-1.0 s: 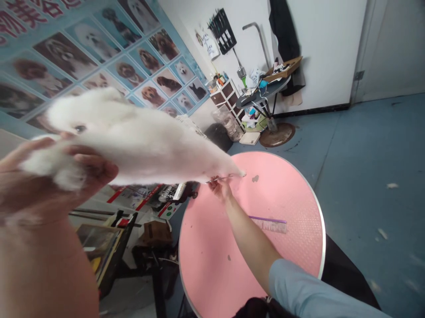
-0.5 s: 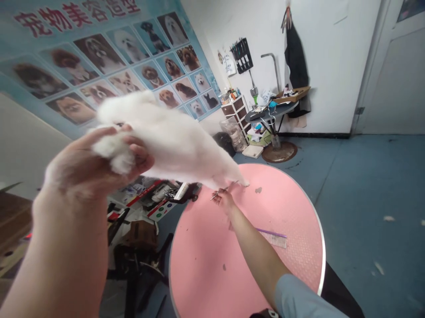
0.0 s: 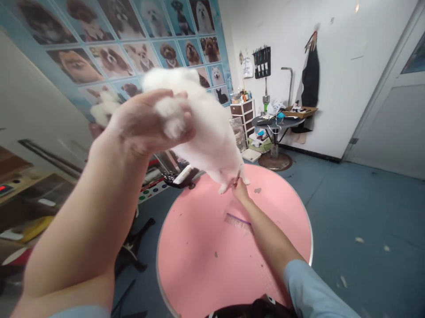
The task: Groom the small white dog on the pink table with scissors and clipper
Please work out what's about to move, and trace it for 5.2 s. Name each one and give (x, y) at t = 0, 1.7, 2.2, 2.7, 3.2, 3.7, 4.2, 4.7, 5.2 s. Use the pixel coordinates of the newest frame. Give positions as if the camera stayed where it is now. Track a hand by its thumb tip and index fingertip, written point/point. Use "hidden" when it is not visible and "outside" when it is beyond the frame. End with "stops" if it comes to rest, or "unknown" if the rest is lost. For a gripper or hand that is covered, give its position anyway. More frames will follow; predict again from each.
small white dog: (207, 131) (203, 144) (199, 139) (200, 136) (200, 134) (204, 133) (206, 134) (207, 132) (202, 135)
metal grooming scissors: (236, 180) (213, 177) (217, 166) (214, 167) (227, 176) (211, 175) (217, 178) (222, 181) (235, 182)
left hand: (174, 95)/(176, 94) (210, 78)/(201, 79) (198, 75)/(199, 75) unknown
right hand: (232, 182)/(231, 182) (207, 178)/(214, 176) (212, 176)/(214, 172) (207, 174)/(210, 171) (215, 183)/(218, 174) (197, 180)/(205, 175) unknown

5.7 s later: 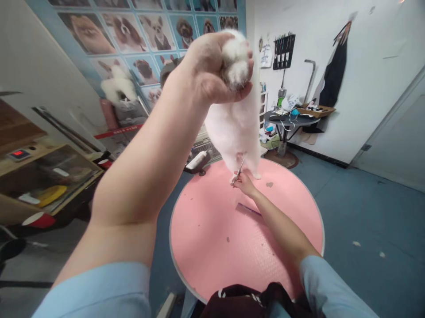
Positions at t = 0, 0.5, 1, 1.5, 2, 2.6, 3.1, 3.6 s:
small white dog: (234, 119) (234, 118) (235, 119) (234, 119) (235, 118) (236, 115) (240, 114) (241, 112)
metal grooming scissors: (238, 171) (240, 172) (251, 173) (255, 162) (254, 162) (243, 174) (252, 163) (252, 165)
left hand: (236, 39)/(245, 43) (240, 38)/(248, 42) (241, 38)/(251, 44) (245, 37)/(254, 41) (244, 36)/(251, 40) (244, 39)/(244, 41) (243, 45)/(249, 41) (242, 41)/(250, 39)
right hand: (231, 182)/(233, 173) (235, 185)/(235, 176) (245, 183)/(248, 179) (255, 170)/(259, 167) (258, 167)/(258, 165) (248, 178)/(247, 173) (254, 170)/(254, 168) (250, 170)/(250, 168)

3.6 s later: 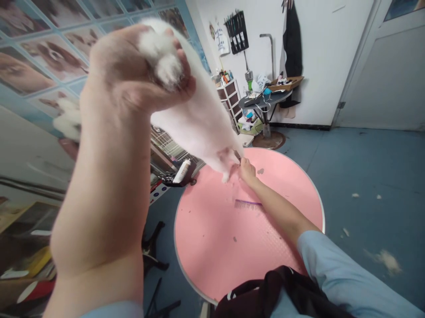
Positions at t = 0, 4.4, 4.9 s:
small white dog: (196, 113) (212, 180) (213, 177)
metal grooming scissors: (238, 158) (250, 239) (250, 239)
white electric clipper: hidden (248, 263) (240, 196)
left hand: (159, 33)/(163, 27) (240, 283)/(238, 255) unknown
right hand: (239, 164)/(238, 162) (254, 265)/(237, 244) (235, 181)/(239, 183)

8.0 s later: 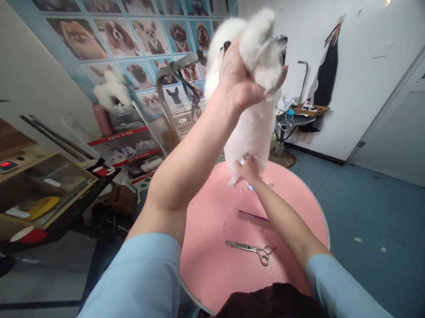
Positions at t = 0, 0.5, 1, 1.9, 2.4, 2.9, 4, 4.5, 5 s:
small white dog: (251, 115) (248, 114) (247, 114) (245, 116) (244, 115) (244, 116) (243, 113) stops
left hand: (245, 32)/(265, 40) (243, 27)/(266, 30) (237, 29)/(262, 38) (239, 29)/(258, 37) (241, 28)/(254, 37) (242, 30)/(253, 39) (234, 25)/(234, 19) (229, 33)/(235, 39) (227, 34)/(237, 37)

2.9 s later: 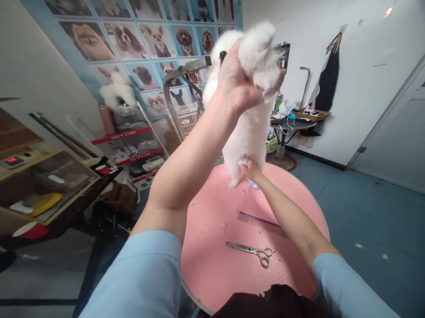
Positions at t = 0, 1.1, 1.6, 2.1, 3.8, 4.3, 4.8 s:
small white dog: (248, 118) (251, 115) (252, 113) (250, 115) (251, 122) (252, 123) (250, 128)
white electric clipper: (249, 175) hidden (243, 174) (244, 175) (289, 211) (297, 244) (317, 227)
left hand: (250, 38)/(260, 47) (242, 33)/(244, 29) (238, 41)/(244, 47) (236, 42)/(246, 45) (249, 51)/(266, 45) (242, 60)/(257, 61) (229, 75)/(254, 69)

